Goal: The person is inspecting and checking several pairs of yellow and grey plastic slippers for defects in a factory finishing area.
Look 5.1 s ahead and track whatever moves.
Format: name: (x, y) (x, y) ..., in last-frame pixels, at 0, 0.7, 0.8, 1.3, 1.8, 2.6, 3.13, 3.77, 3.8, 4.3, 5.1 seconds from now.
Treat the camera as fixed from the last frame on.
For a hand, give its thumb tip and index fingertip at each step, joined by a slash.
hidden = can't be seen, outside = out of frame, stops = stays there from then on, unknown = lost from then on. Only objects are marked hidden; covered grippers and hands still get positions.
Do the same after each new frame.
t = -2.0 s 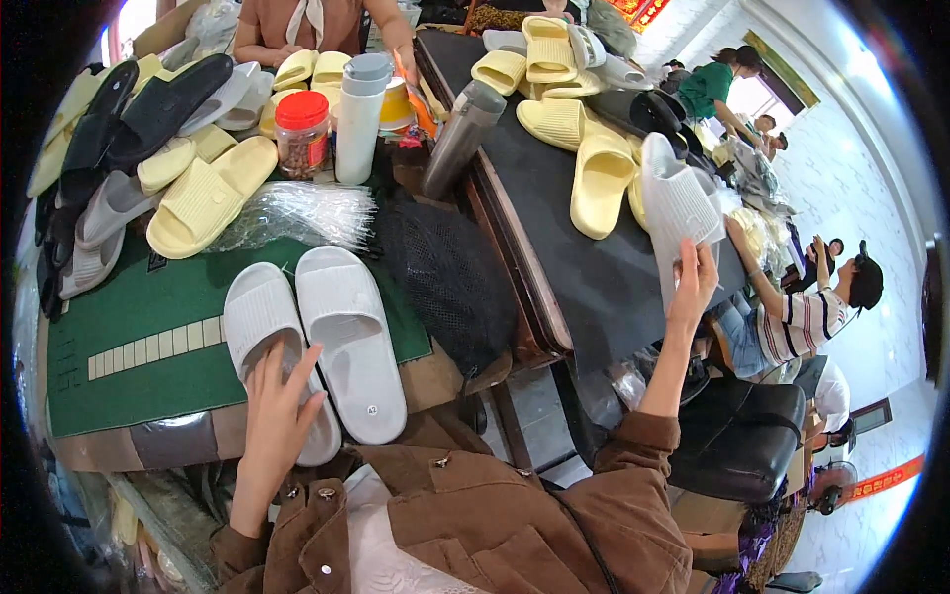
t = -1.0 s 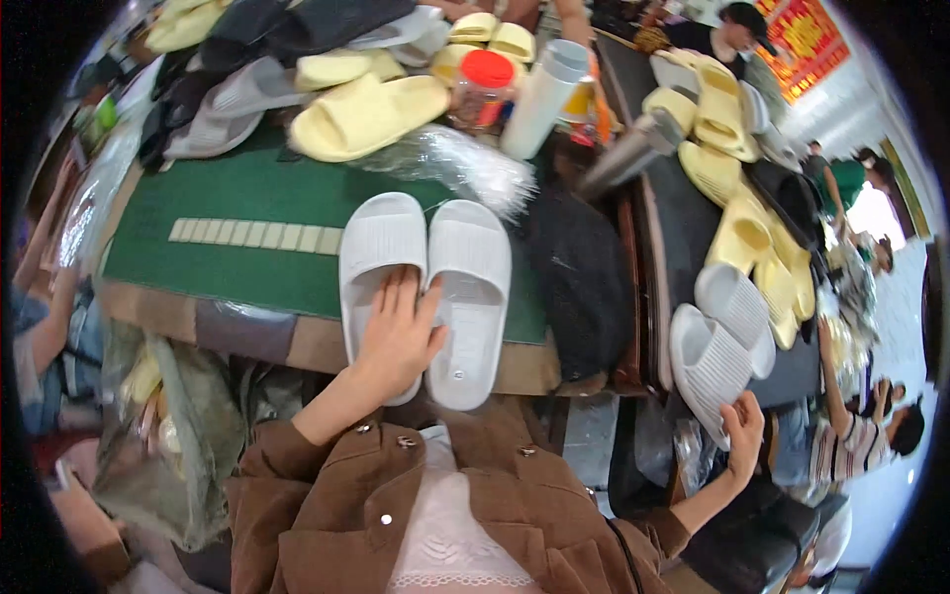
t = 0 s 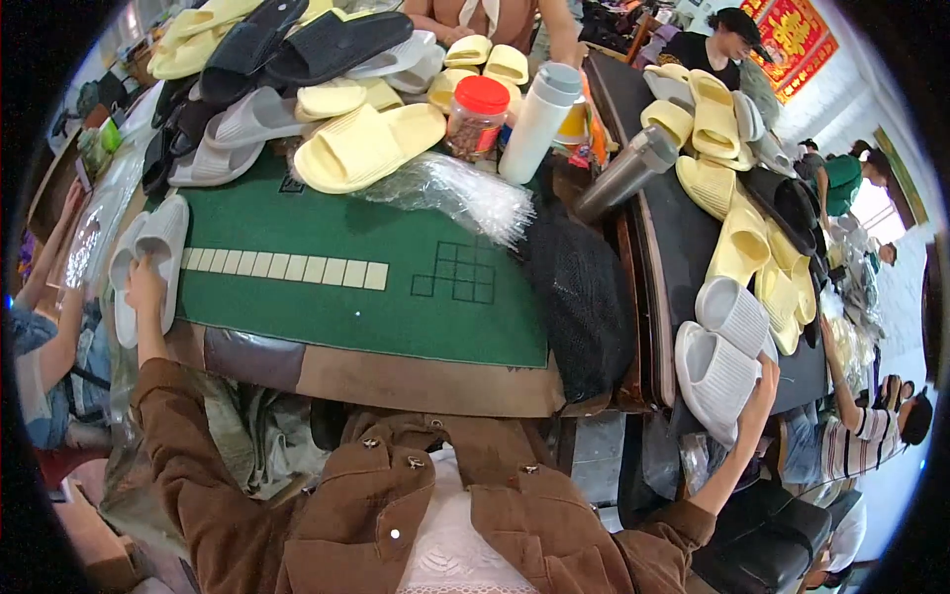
light grey slipper: (717, 383) (582, 348) (536, 332) (403, 322) stops
light grey slipper: (738, 321) (612, 264) (564, 251) (472, 294) (474, 305) stops
thin clear plastic tie: hidden hidden hidden hidden hidden (561, 330) (567, 339) (560, 292) (559, 289) (584, 349) (500, 307)
left hand: (151, 272)/(147, 253) (218, 259)/(217, 228) (249, 265)/(253, 229) (388, 326)/(379, 267) (396, 302)/(396, 260) (431, 299)/(429, 244) (437, 338)/(445, 315) (392, 334)/(401, 321) (385, 334)/(394, 321) (394, 384)/(399, 372) (410, 373)/(409, 366)
right hand: (755, 375)/(766, 353) (628, 317)/(627, 288) (573, 294)/(577, 275) (439, 292)/(452, 284) (509, 262)/(512, 234) (471, 315)/(439, 305) (503, 327)/(494, 302) (559, 308)/(559, 272) (568, 301)/(565, 271) (581, 337)/(577, 251) (518, 318)/(508, 305)

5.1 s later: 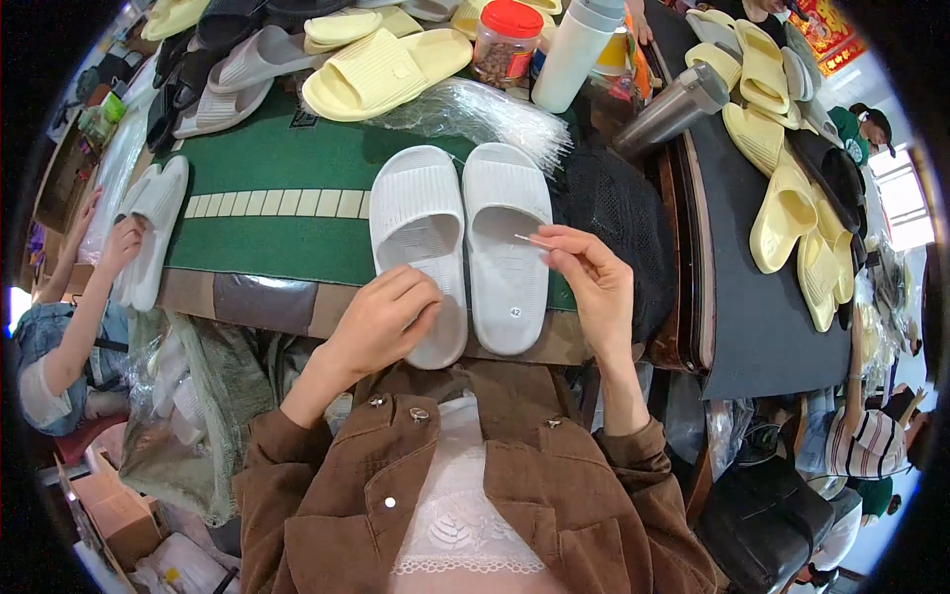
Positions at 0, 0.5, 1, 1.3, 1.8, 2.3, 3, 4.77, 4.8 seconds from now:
thin clear plastic tie: (534, 242) (529, 266) (487, 262) (482, 243) hidden hidden hidden hidden hidden
left hand: (433, 309)/(433, 302) (444, 258)/(444, 239) (480, 312)/(438, 215) (476, 319)/(440, 217) (476, 280)/(442, 213) (482, 244)/(446, 228) (483, 229)/(447, 222) (489, 256)/(457, 242) (490, 259)/(458, 244)
right hand: (553, 255)/(543, 240) (534, 276)/(527, 263) (498, 262)/(481, 252) (491, 251)/(470, 248) (487, 236)/(472, 236) (497, 263)/(486, 223) (494, 141)/(498, 143) (453, 126)/(455, 131) (459, 125)/(460, 130)

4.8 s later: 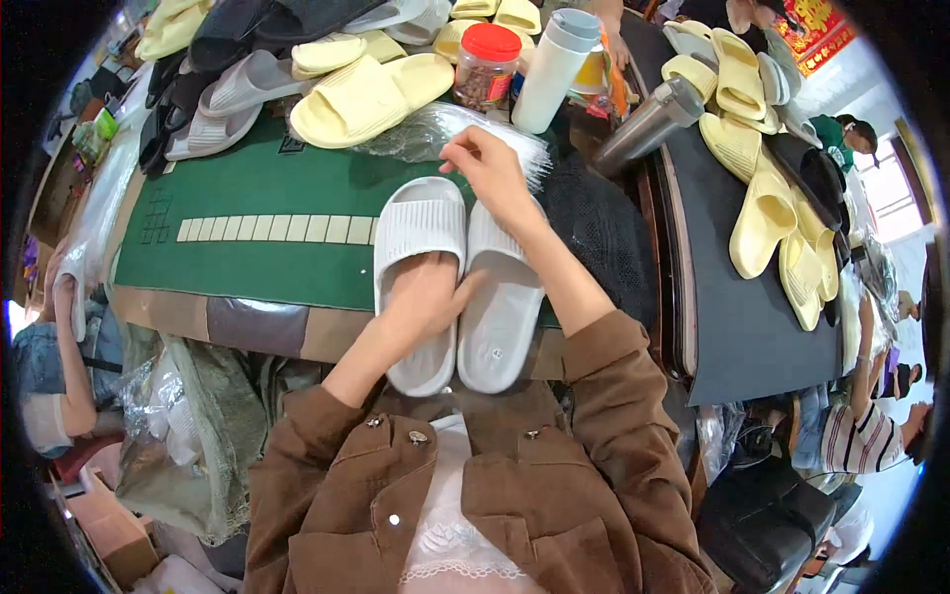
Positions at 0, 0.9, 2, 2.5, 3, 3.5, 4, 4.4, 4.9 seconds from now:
thin clear plastic tie: hidden (488, 140) (474, 155) (479, 151) (485, 155) (469, 144) (473, 150) hidden hidden
left hand: (477, 280)/(445, 266) (482, 149)/(483, 150) (472, 154)/(469, 159) (471, 156)/(470, 148) (473, 158)/(474, 154) (463, 146)/(462, 143) (462, 162)/(465, 148) stops
right hand: (444, 150)/(445, 155) (502, 138)/(497, 141) (483, 152)/(474, 142) (488, 153)/(485, 147) (496, 146)/(498, 141) (480, 148)/(481, 132) (520, 129)/(495, 127) (749, 328)/(721, 296) (784, 255)/(790, 254)

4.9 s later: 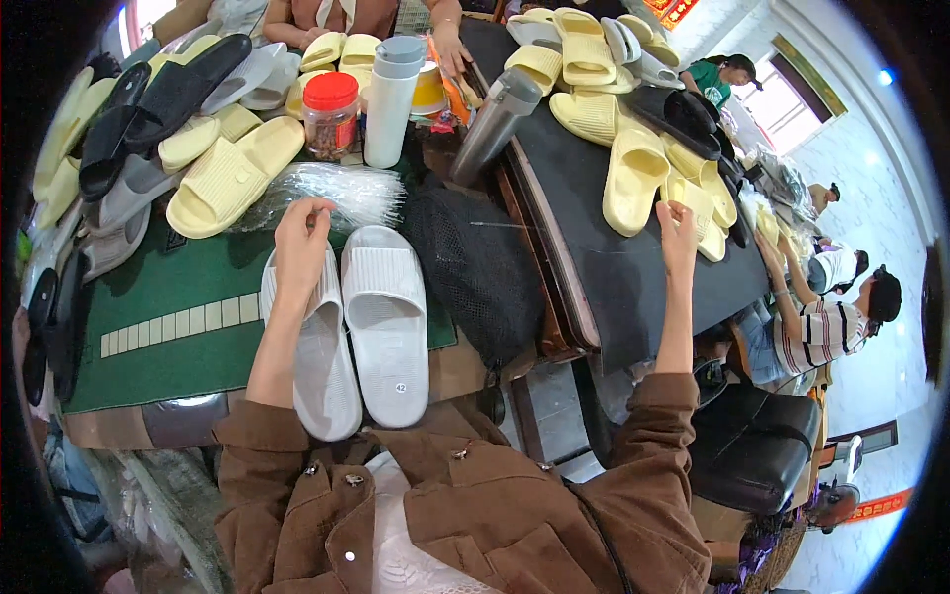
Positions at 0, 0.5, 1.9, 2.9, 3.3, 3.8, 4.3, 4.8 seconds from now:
light grey slipper: (315, 339) (315, 339) (315, 339) (306, 329) (275, 323) (132, 361) (95, 366) (90, 373)
light grey slipper: (384, 325) (384, 325) (384, 325) (386, 323) (357, 323) (175, 336) (124, 333) (118, 344)
yellow slipper: (634, 178) (650, 172) (647, 280) (617, 309) (616, 307) (611, 298) (584, 299) (395, 336)
yellow slipper: (692, 212) (692, 212) (649, 222) (617, 230) (616, 232) (615, 230) (602, 232) (436, 247)
left hand: (322, 213)/(327, 206) (325, 214)/(330, 208) (316, 204)/(322, 198) (377, 362)/(364, 316) (341, 348)/(327, 310) (152, 356)/(147, 333) (121, 354)/(109, 334) (197, 325)/(193, 294)
right hand: (665, 201)/(672, 197) (658, 192)/(654, 196) (674, 260)/(677, 227) (646, 263)/(642, 250) (635, 266)/(631, 253) (634, 265)/(635, 254) (622, 267)/(628, 260) (442, 281)/(463, 269)

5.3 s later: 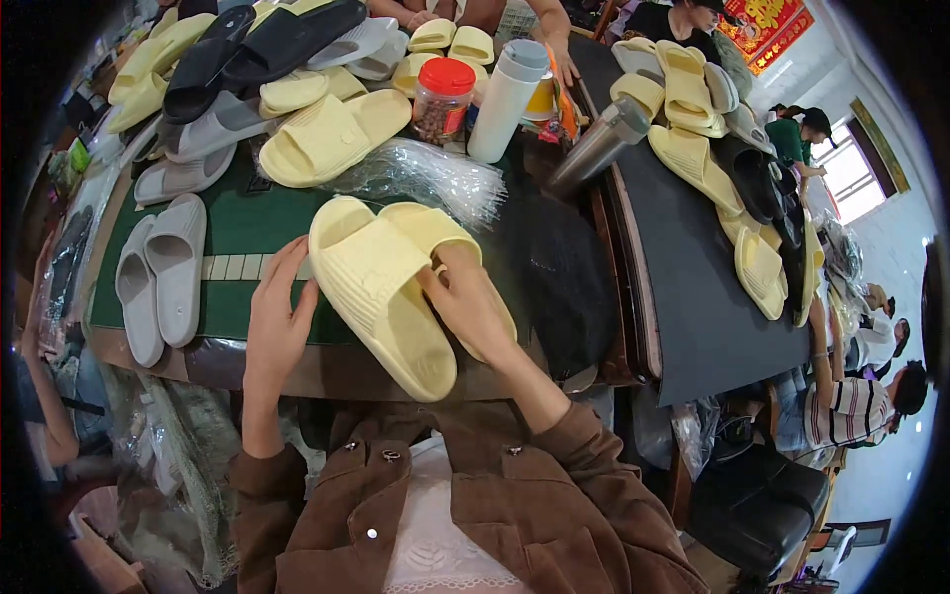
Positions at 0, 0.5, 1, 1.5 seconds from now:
yellow slipper: (380, 297) (377, 321) (364, 316) (384, 313)
yellow slipper: (453, 267) (447, 281) (437, 315) (456, 315)
left hand: (308, 282)/(307, 238) (346, 295)/(326, 257) (370, 287)/(360, 247) (391, 281)/(387, 248)
right hand: (426, 271)/(436, 265) (475, 263)/(483, 242) (475, 314)/(487, 311) (634, 181)/(700, 137)

